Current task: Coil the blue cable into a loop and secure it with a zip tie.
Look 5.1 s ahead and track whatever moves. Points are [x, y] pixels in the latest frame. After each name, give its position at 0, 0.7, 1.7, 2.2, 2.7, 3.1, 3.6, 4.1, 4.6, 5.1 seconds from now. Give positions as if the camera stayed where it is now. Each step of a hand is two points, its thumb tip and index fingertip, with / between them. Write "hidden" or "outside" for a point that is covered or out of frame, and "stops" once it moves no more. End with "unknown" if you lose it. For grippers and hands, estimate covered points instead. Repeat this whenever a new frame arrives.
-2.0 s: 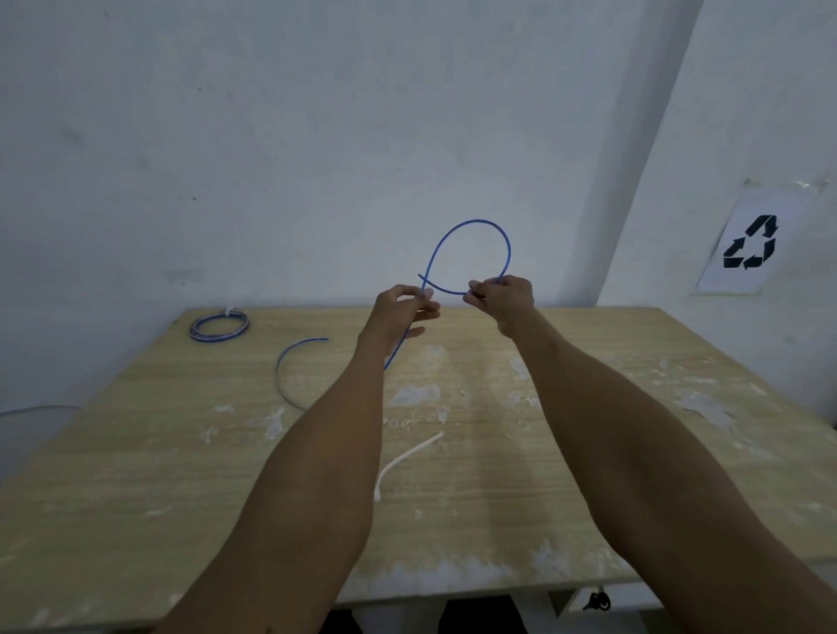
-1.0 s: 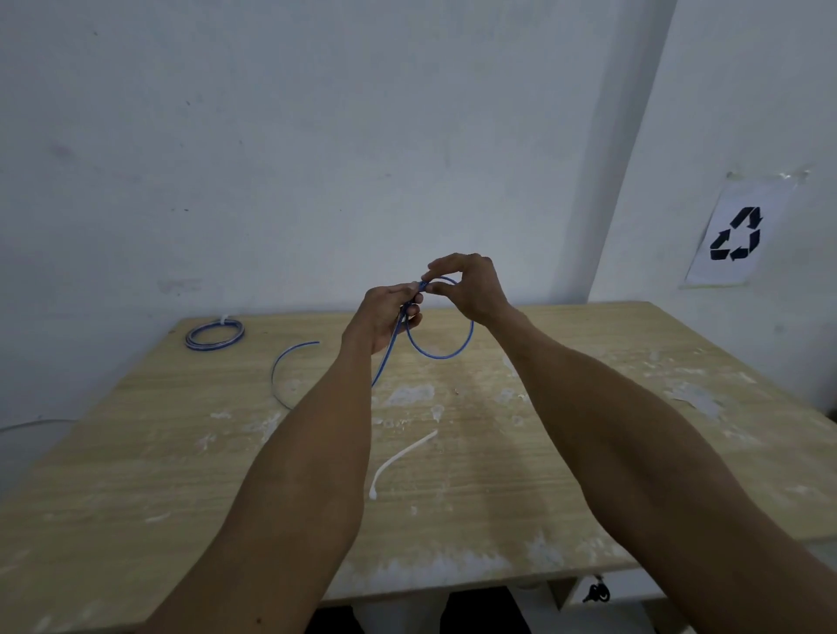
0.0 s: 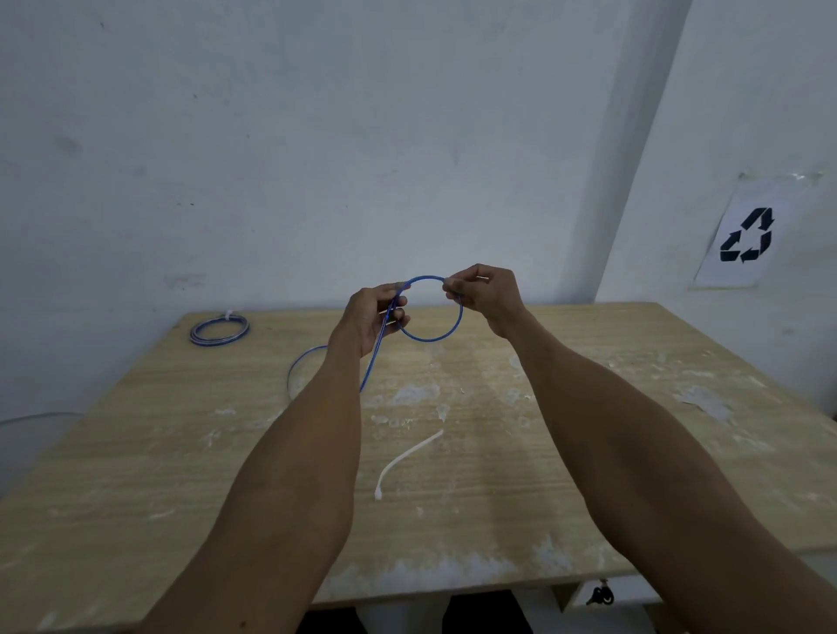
blue cable: [413, 311] [403, 310] [412, 306] [412, 314] [404, 308] [411, 310] [411, 313] [394, 257] [404, 268] [407, 264]
left hand: [394, 297]/[411, 290] [389, 284]/[401, 284] [390, 286]/[403, 281] [391, 302]/[402, 298] [389, 282]/[400, 290] [394, 295]/[408, 290] [398, 296]/[412, 297] [369, 238]/[376, 229] [379, 236]/[387, 232] [374, 244]/[386, 240]
right hand: [448, 287]/[454, 291] [434, 298]/[443, 295] [438, 285]/[445, 278] [445, 292]/[438, 283] [435, 286]/[439, 281] [433, 294]/[441, 283] [436, 286]/[445, 287] [437, 330]/[435, 353] [422, 305]/[423, 300] [440, 284]/[445, 268]

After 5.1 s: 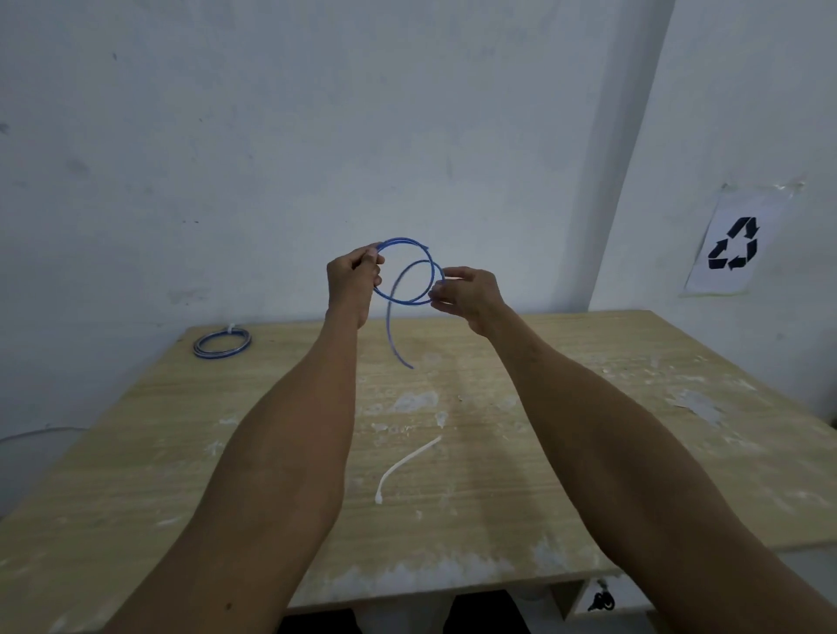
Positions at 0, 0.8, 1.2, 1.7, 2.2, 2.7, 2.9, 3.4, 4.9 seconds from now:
blue cable: [404, 276] [409, 290] [412, 290] [416, 293] [419, 293] [418, 292] [417, 294] [417, 304] [413, 299]
left hand: [373, 257]/[384, 253] [378, 269]/[388, 267] [386, 271]/[393, 273] [387, 266]/[392, 268] [394, 272]/[399, 267] [394, 274]/[398, 268] [393, 273]/[397, 268] [391, 289]/[398, 282] [389, 274]/[396, 273]
right hand: [435, 294]/[441, 279] [438, 289]/[438, 282] [442, 294]/[441, 287] [446, 294]/[444, 289] [450, 285]/[446, 280] [446, 276]/[440, 272] [446, 280]/[439, 276] [443, 280]/[442, 279] [428, 286]/[437, 276]

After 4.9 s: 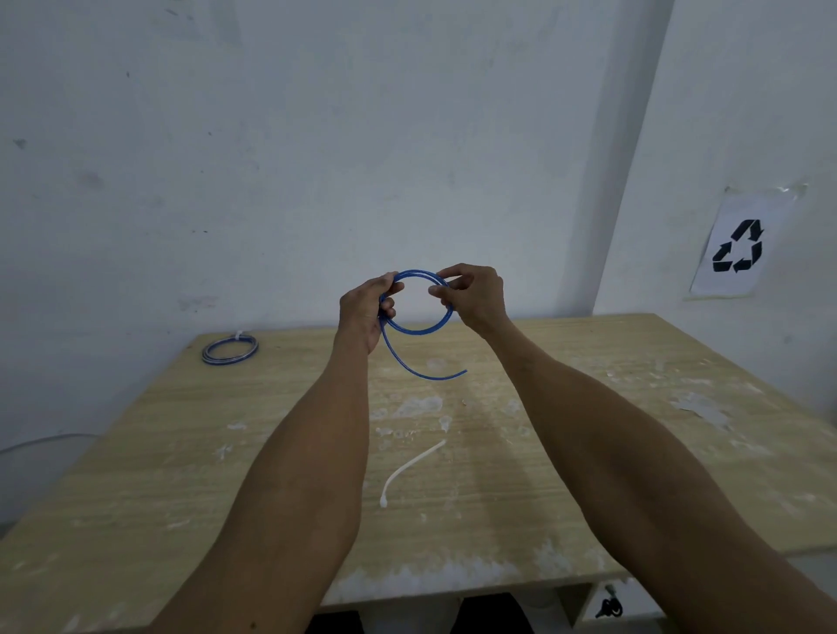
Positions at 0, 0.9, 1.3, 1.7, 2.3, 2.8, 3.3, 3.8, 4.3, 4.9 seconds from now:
blue cable: [416, 305] [398, 283] [398, 282] [411, 289] [415, 288] [419, 301] [429, 311] [427, 321] stops
left hand: [392, 280]/[399, 279] [363, 273]/[368, 271] [361, 278]/[367, 272] [374, 285]/[381, 278] [382, 287]/[390, 282] [388, 285]/[402, 291] [404, 291]/[417, 301] [406, 297]/[416, 305] [402, 309]/[415, 308] [409, 297]/[414, 306]
right hand: [430, 291]/[440, 282] [473, 282]/[485, 296] [429, 303]/[426, 306] [452, 281]/[438, 284] [450, 273]/[433, 291] [450, 288]/[436, 288] [452, 293]/[447, 294] [453, 297]/[442, 298] [446, 297]/[434, 294] [436, 294]/[434, 301]

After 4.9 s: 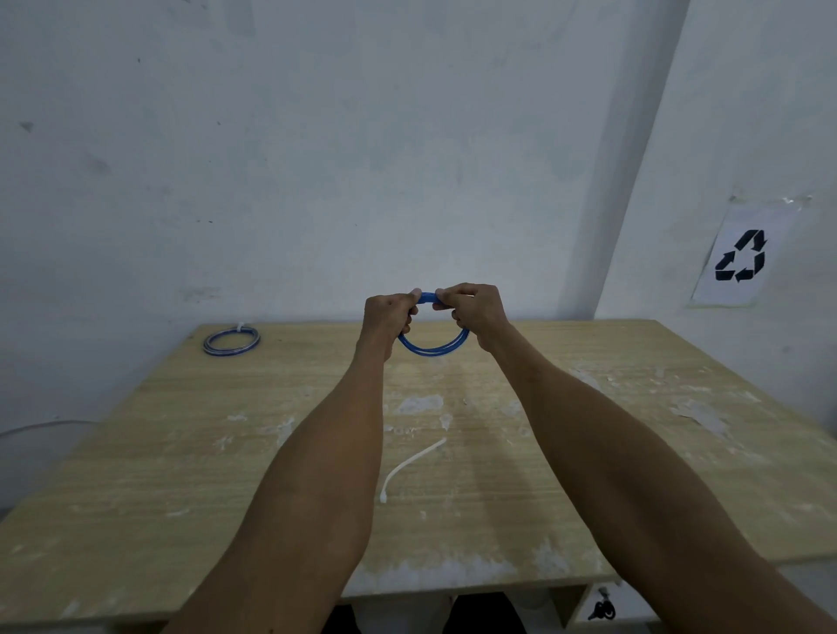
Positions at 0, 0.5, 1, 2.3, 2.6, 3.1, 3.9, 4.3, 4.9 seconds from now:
blue cable: [433, 324] [424, 320] [423, 313] [427, 317] [430, 317] [429, 317] [411, 331] stops
left hand: [414, 294]/[419, 304] [407, 296]/[409, 301] [397, 288]/[407, 295] [405, 288]/[414, 291] [407, 288]/[417, 289] [408, 287]/[416, 292] [393, 302]/[399, 308] [389, 304]/[397, 311] [396, 307]/[396, 308]
right hand: [441, 292]/[440, 299] [447, 303]/[442, 300] [445, 294]/[438, 290] [443, 290]/[439, 290] [446, 293]/[440, 294] [442, 284]/[439, 294] [419, 315]/[421, 307] [417, 316]/[419, 311] [421, 322]/[422, 313]

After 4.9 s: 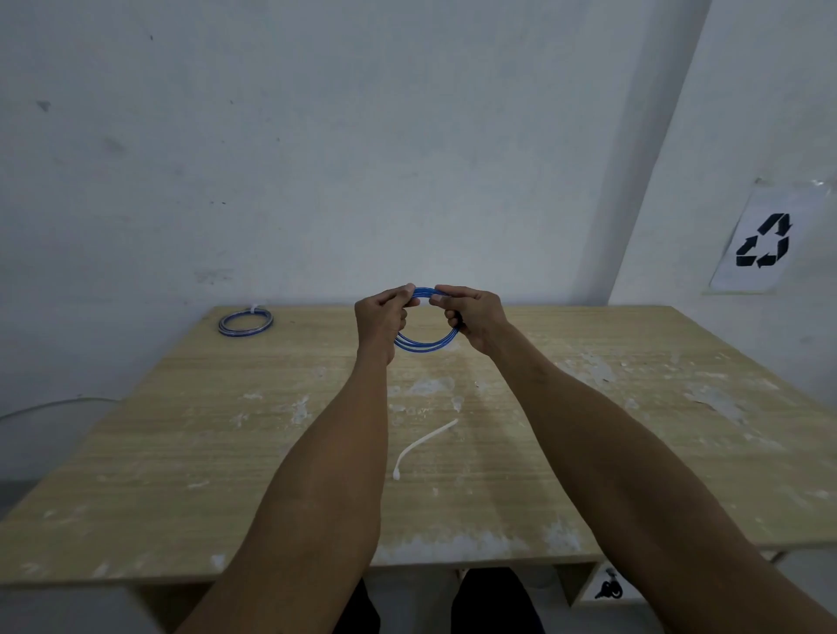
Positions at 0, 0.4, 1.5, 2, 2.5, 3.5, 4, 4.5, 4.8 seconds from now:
blue cable: [425, 319] [411, 324] [393, 326] [425, 338] [420, 337] [427, 338] [408, 330] [393, 341] [404, 346]
white zip tie: [418, 441] [418, 441] [453, 389] [458, 320] [437, 322] [415, 373] [405, 396] [408, 377] [430, 330]
left hand: [409, 289]/[409, 291] [392, 295]/[393, 298] [374, 299]/[375, 300] [410, 306]/[411, 309] [407, 307]/[408, 309] [414, 307]/[414, 309] [395, 301]/[397, 302] [383, 311]/[385, 312] [397, 316]/[399, 318]
right hand: [434, 304]/[436, 296] [445, 312]/[442, 313] [446, 388]/[443, 382] [457, 329]/[462, 307] [448, 331]/[434, 313] [437, 315]/[436, 318] [447, 365]/[457, 378] [420, 377]/[428, 371] [443, 325]/[458, 317]

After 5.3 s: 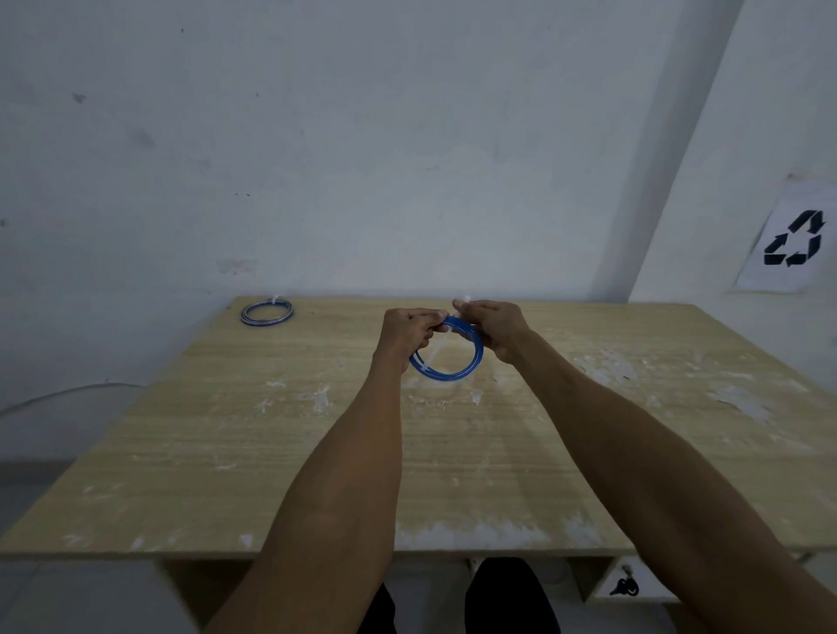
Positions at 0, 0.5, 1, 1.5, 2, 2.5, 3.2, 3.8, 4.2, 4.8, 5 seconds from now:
blue cable: [445, 348] [448, 350] [444, 342] [438, 345] [434, 345] [430, 341] stops
white zip tie: [447, 332] [456, 332] [452, 321] [447, 315] [447, 309] [441, 306] [437, 309] [441, 308] stops
left hand: [444, 317]/[445, 317] [447, 318]/[448, 318] [436, 311]/[439, 313] [432, 311]/[435, 314] [429, 311]/[432, 311] [422, 309]/[424, 310] [420, 304]/[422, 303] [422, 302]/[425, 301] stops
right hand: [456, 305]/[459, 315] [468, 302]/[460, 319] [460, 315]/[452, 316] [444, 307]/[446, 308] [444, 309]/[446, 306] [441, 294]/[441, 294] [434, 306]/[440, 311] [439, 302]/[441, 307] stops

